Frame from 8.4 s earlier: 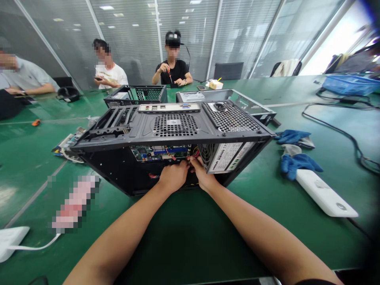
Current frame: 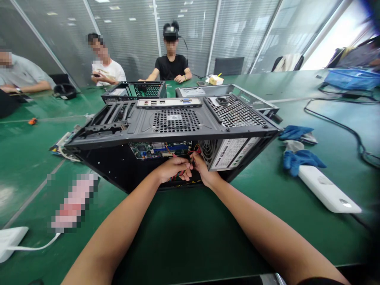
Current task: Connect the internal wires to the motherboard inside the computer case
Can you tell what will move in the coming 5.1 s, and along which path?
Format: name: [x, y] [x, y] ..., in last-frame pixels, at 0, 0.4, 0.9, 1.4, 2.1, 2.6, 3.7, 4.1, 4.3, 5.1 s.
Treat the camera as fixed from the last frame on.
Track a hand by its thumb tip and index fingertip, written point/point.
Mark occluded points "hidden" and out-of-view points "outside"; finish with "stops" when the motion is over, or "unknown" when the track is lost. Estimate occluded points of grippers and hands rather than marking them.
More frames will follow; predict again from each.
left hand: [193, 164]/[190, 170] [193, 164]/[192, 169] [191, 164]/[190, 172] [191, 166]/[190, 168] [191, 166]/[187, 163] [190, 165]/[189, 170] [189, 165]/[189, 169] [189, 165]/[188, 167] [190, 165]/[190, 172] [188, 165]/[184, 164]

